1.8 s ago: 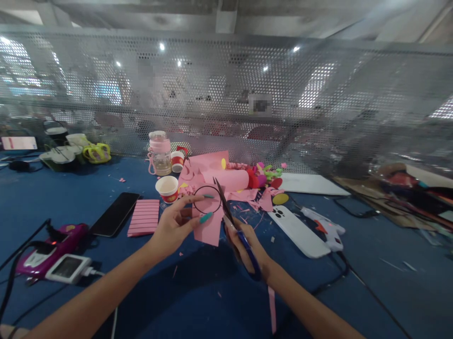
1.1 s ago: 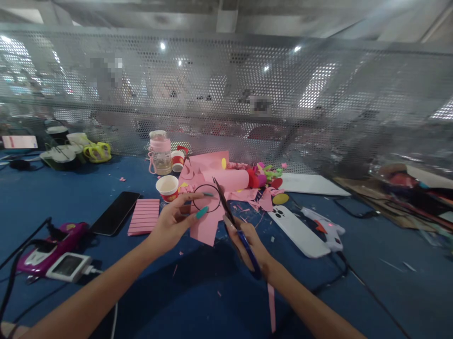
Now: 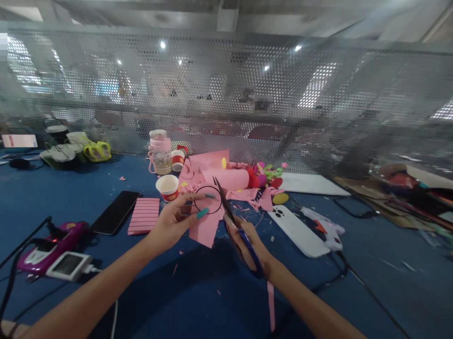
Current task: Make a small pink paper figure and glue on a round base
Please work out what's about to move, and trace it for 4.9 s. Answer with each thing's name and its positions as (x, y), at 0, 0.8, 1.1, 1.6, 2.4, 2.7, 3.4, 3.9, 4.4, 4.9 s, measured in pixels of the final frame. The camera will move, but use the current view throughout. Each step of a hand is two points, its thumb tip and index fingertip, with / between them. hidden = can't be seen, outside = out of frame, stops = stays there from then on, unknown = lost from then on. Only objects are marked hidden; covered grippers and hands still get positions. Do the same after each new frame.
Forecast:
pink paper with black circle: (207, 212) (203, 211) (203, 211) (203, 211) (201, 211) (200, 211) (198, 212) stops
left hand: (205, 215)/(206, 197) (205, 212)/(205, 196) (204, 213)/(205, 196) (205, 212)/(206, 196) (202, 211)/(206, 197) (203, 211)/(207, 196) (199, 211)/(205, 200) (196, 211)/(203, 200) stops
right hand: (225, 220)/(225, 235) (222, 221)/(219, 231) (225, 221)/(216, 230) (226, 221)/(222, 233) (222, 222)/(222, 233) (221, 221)/(222, 233) (222, 220)/(226, 236) stops

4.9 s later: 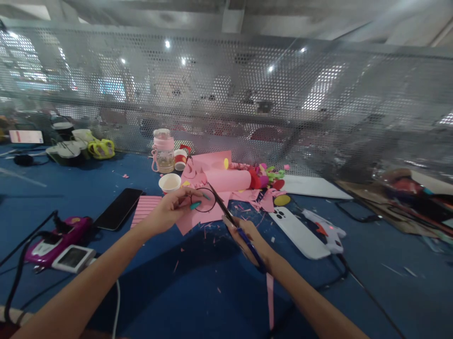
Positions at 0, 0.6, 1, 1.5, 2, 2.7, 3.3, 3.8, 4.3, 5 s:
blue-handled scissors: (236, 227) (236, 228) (236, 228) (237, 228) (236, 228) (237, 220) (223, 234) (223, 234) (226, 235) (227, 235)
pink paper with black circle: (199, 209) (199, 210) (199, 210) (198, 210) (197, 211) (205, 195) (196, 200) (189, 204) stops
left hand: (196, 208)/(202, 196) (196, 210)/(207, 197) (199, 209)/(208, 199) (197, 209)/(207, 198) (194, 210)/(205, 198) (187, 191)/(188, 176) unknown
right hand: (221, 220)/(230, 233) (222, 223)/(225, 233) (225, 222)/(228, 234) (220, 222)/(227, 235) (220, 219)/(227, 236) (234, 214)/(234, 230) (217, 231)/(213, 243) (218, 230)/(220, 246) (219, 231)/(220, 245) (219, 230)/(213, 239)

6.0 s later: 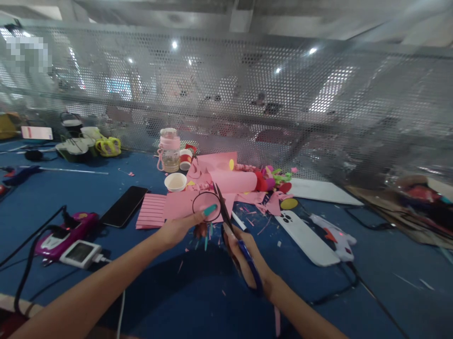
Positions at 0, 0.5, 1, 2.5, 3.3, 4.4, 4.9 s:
left hand: (212, 207)/(204, 234) (212, 210)/(202, 233) (211, 211)/(199, 234) (209, 210)/(199, 234) (212, 208)/(202, 222) (206, 210)/(203, 232) (207, 210)/(205, 231)
right hand: (226, 232)/(219, 241) (227, 232)/(219, 241) (226, 231)/(223, 244) (223, 231)/(218, 241) (223, 233)/(227, 249) (224, 233)/(224, 249) (220, 234)/(220, 246)

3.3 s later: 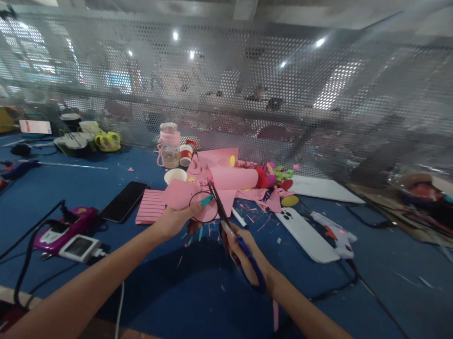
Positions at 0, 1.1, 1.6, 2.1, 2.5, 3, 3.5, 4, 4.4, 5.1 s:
blue-handled scissors: (232, 234) (232, 235) (233, 235) (232, 235) (233, 235) (235, 233) (235, 218) (250, 210) (236, 223) (238, 227)
pink paper with black circle: (196, 200) (196, 201) (196, 201) (195, 202) (194, 202) (193, 202) (209, 225) (221, 201) (204, 189) (208, 191)
left hand: (212, 204)/(202, 218) (205, 206)/(203, 228) (206, 206)/(204, 227) unknown
right hand: (223, 229)/(226, 245) (224, 229)/(223, 244) (219, 230)/(219, 242) (219, 227)/(218, 240) (218, 227)/(218, 242) (219, 227)/(222, 239) (218, 225)/(221, 226) (234, 209)/(232, 215) (224, 219)/(224, 231) (223, 223)/(228, 235)

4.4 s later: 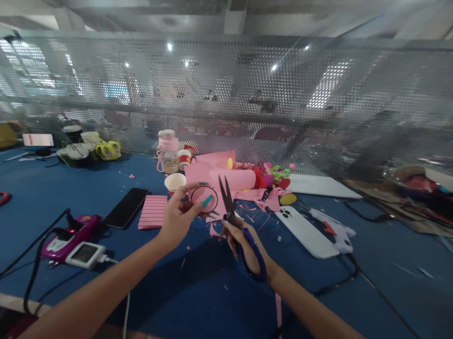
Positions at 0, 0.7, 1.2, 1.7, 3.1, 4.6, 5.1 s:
right hand: (224, 220)/(225, 232) (223, 223)/(228, 236) (223, 223)/(229, 237) (222, 222)/(230, 238) (221, 223)/(227, 234) (222, 223)/(232, 238) (220, 225)/(231, 238)

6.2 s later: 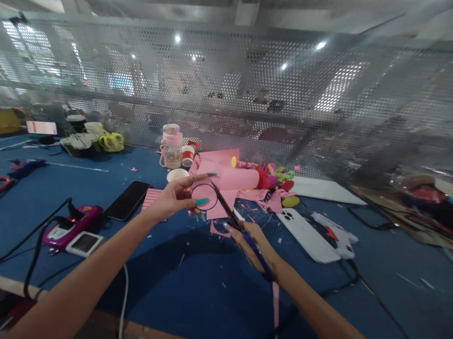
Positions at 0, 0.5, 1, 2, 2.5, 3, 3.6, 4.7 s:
pink paper with black circle: (205, 193) (204, 194) (203, 197) (202, 199) (200, 199) (199, 201) (209, 188) (211, 193)
left hand: (203, 203)/(209, 175) (201, 203)/(209, 177) (201, 207)/(211, 180) (200, 209)/(213, 182) (197, 209)/(212, 183) (195, 209)/(210, 184) (214, 197)/(210, 199) (216, 199)/(210, 205)

